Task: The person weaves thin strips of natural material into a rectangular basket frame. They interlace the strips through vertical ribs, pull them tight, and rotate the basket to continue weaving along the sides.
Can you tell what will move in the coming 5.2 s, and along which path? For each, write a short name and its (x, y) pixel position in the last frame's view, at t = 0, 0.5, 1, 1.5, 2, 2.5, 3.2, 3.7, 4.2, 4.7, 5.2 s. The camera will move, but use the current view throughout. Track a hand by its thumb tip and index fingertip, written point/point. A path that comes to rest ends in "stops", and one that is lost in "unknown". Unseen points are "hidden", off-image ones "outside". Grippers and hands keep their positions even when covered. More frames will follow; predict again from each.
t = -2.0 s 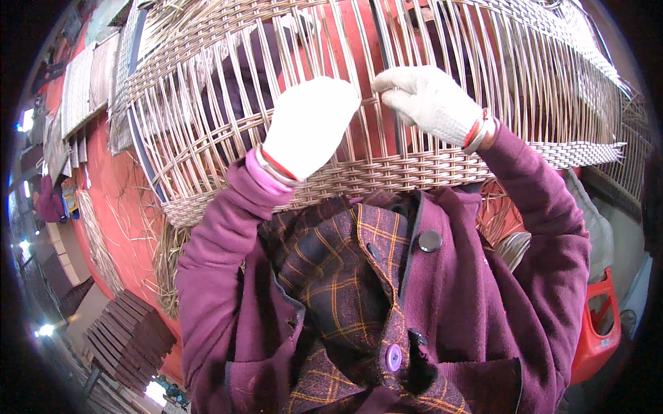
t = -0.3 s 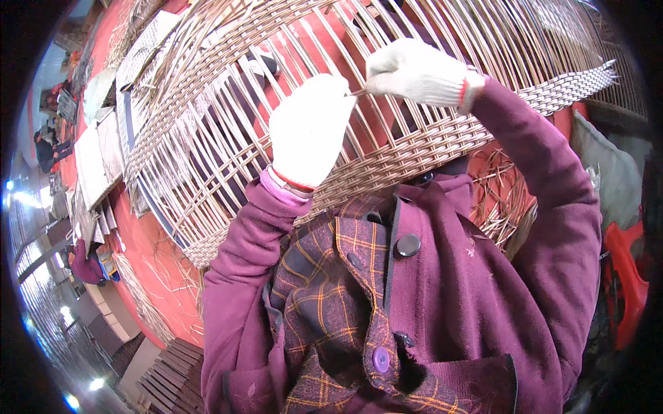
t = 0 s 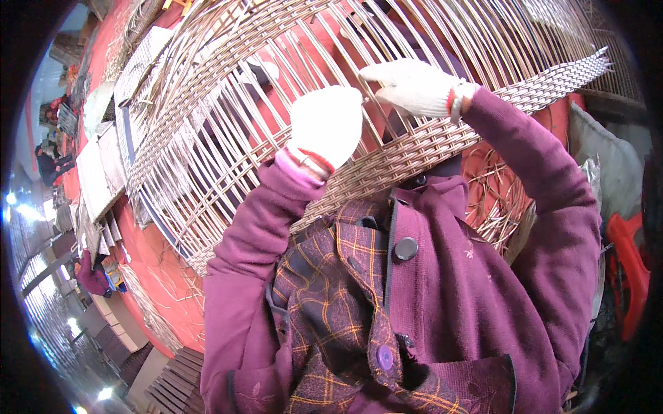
rectangular woven basket frame: (337, 88) (337, 88) (337, 88) (337, 88) (337, 88) (337, 88) (337, 88) (391, 50) (400, 81) (353, 113) (353, 113)
thin tan weaving strip: (365, 99) (391, 85) (421, 68) (455, 55) (476, 43) (477, 45) (497, 41) (459, 51) (373, 96) (285, 143) (305, 118)
left hand: (349, 108)/(349, 102) (386, 90)/(380, 87) (416, 75)/(411, 71) (448, 58)/(446, 60) (468, 44)/(464, 46) (475, 46)/(466, 42) (496, 74)/(485, 55) (481, 127)/(493, 105) (322, 160)/(306, 118) (263, 156)/(263, 134) (291, 133)/(290, 125)
right hand: (374, 97)/(369, 90) (410, 79)/(405, 76) (434, 61)/(430, 59) (468, 48)/(467, 52) (486, 43)/(485, 45) (483, 45)/(486, 50) (514, 41)/(515, 44) (521, 50)/(524, 55) (400, 94)/(406, 94) (302, 138)/(314, 133) (325, 113)/(320, 109)

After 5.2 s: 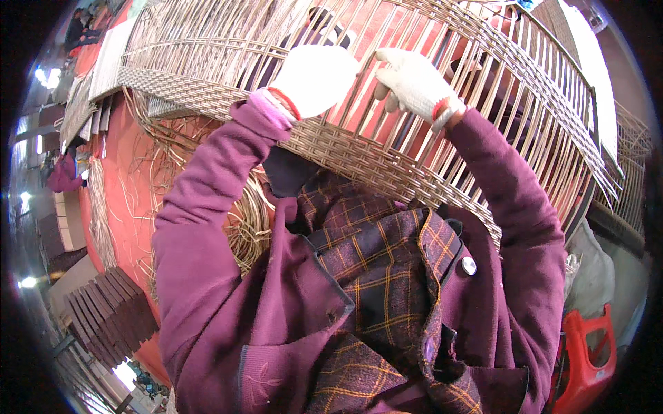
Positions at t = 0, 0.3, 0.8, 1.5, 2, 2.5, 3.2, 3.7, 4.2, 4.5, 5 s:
thin tan weaving strip: (358, 70) (368, 69) (391, 84) (407, 88) (415, 105) (425, 104) (451, 136) (476, 147) (489, 157) (502, 166) (515, 175)
left hand: (339, 76)/(341, 70) (356, 68)/(366, 56) (374, 96)/(378, 90) (398, 95)/(404, 85) (397, 111)/(399, 103) (415, 108)/(422, 99) (444, 132)/(452, 123) (466, 148)/(468, 141) (486, 154)/(484, 145) (504, 162)/(506, 153) (512, 179)/(507, 170)
right hand: (382, 72)/(376, 69) (373, 74)/(370, 81) (401, 93)/(398, 103) (410, 99)/(407, 111) (433, 117)/(424, 97) (420, 114)/(418, 91) (460, 143)/(460, 150) (479, 156)/(475, 153) (507, 166)/(502, 161) (506, 171)/(505, 180) (515, 183)/(510, 175)

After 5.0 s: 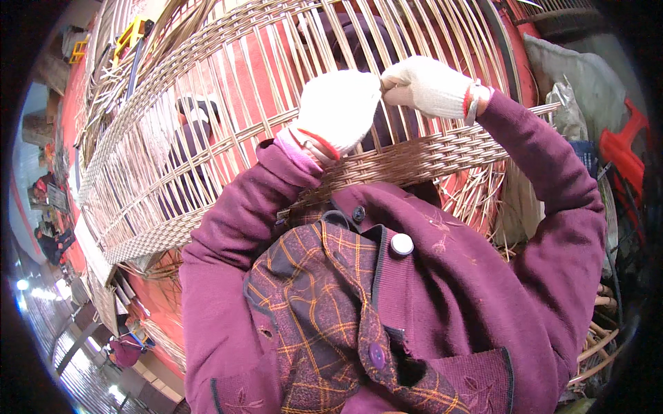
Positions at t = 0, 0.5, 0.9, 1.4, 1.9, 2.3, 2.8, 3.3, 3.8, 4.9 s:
rectangular woven basket frame: (259, 114) (259, 114) (259, 114) (259, 114) (259, 114) (259, 114) (259, 114) (259, 114) (297, 83) (264, 111)
thin tan weaving strip: (381, 89) (397, 82) (417, 75) (437, 68) (470, 61) (461, 63) (498, 46) (489, 63) (452, 64) (311, 96)
left hand: (377, 98)/(369, 93) (402, 80)/(389, 75) (414, 65)/(408, 59) (439, 73)/(423, 72) (467, 64)/(461, 69) (464, 66)/(450, 62) (493, 52)/(481, 55) (489, 65)/(476, 60) (418, 133)/(429, 122) (266, 183)/(263, 179)
right hand: (389, 96)/(382, 92) (430, 74)/(416, 63) (437, 73)/(446, 76) (449, 76)/(434, 72) (488, 60)/(489, 70) (472, 70)/(472, 75) (513, 51)/(504, 40) (498, 69)/(507, 75) (537, 69)/(542, 70) (532, 63)/(529, 61)

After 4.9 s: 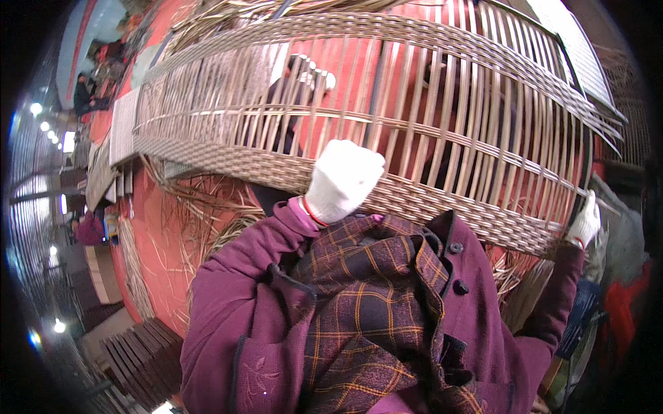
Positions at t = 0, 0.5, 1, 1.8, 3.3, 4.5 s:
thin tan weaving strip: (414, 126) (410, 120) (400, 120) (369, 115) (396, 115) (396, 115)
thin tan weaving strip: hidden hidden hidden (349, 118) (312, 118) (275, 127)
left hand: (376, 170)/(378, 165) (258, 117)/(259, 110) (259, 117)/(261, 112) (270, 113)/(267, 114) (218, 115)/(223, 112) (192, 123)/(194, 116)
right hand: (592, 193)/(591, 190) (594, 197)/(592, 198) (594, 197)/(593, 202) (388, 137)/(384, 129) (317, 120)/(317, 119) (260, 136)/(255, 127)

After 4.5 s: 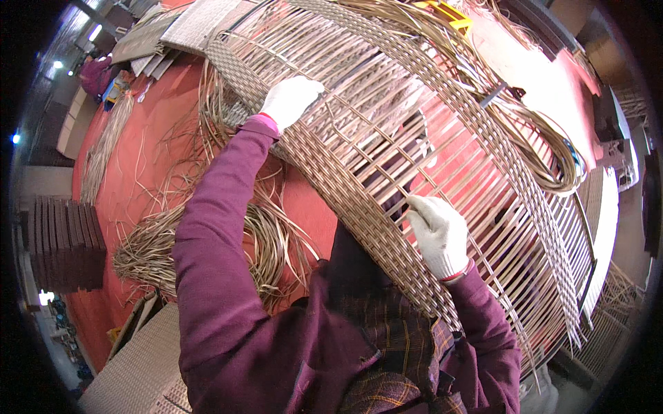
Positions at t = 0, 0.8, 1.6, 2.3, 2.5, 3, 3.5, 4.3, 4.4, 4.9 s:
thin tan weaving strip: (425, 174) (425, 174) (425, 174) (425, 174) (425, 174) (425, 174) (491, 268) (501, 254) (511, 245) (506, 231)
thin tan weaving strip: (373, 166) (358, 155) (492, 286) (481, 272) (469, 259) (453, 264) (472, 296) stops
left hand: (312, 96)/(318, 90) (312, 94)/(309, 89) (305, 104)/(307, 97) (305, 112)/(313, 107) (318, 115)/(318, 109) (318, 120)/(316, 116) (364, 108)/(369, 99) (352, 85)/(349, 82) (361, 76)/(358, 73) (374, 65)/(369, 62)
right hand: (412, 214)/(413, 200) (370, 217)/(373, 206) (533, 368)/(532, 363) (534, 374)/(533, 368) (538, 370)/(541, 363) (531, 378)/(530, 377) (528, 363)/(535, 358) (570, 331)/(566, 330) (579, 317)/(575, 316) (573, 312)/(571, 313)

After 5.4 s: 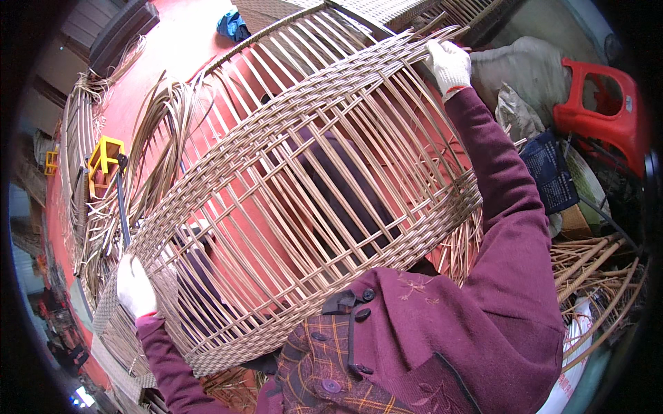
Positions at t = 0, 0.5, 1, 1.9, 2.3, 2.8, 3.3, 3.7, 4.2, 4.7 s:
thin tan weaving strip: (280, 168) (372, 96) (391, 92) (365, 107) (365, 107) (373, 101) (365, 103) (364, 103) (394, 96) (394, 96)
thin tan weaving strip: hidden (384, 77) (377, 78) (369, 81) (363, 76) (357, 93) (330, 20) (362, 94) (355, 93) (414, 57)
left hand: (134, 261)/(129, 257) (327, 128)/(327, 114) (369, 86)/(358, 85) (343, 84)/(344, 82) (328, 59)/(344, 62) (336, 96)/(328, 101) (329, 36)/(338, 27) (355, 91)/(341, 96) (349, 94)/(337, 102) (400, 68)/(401, 60)
right hand: (428, 43)/(428, 56) (445, 66)/(445, 76) (411, 94)/(410, 88) (328, 269)/(325, 262) (334, 268)/(329, 260) (395, 100)/(383, 99) (379, 98)/(379, 103) (379, 96)/(370, 96) (369, 93)/(376, 97) (423, 47)/(421, 51)

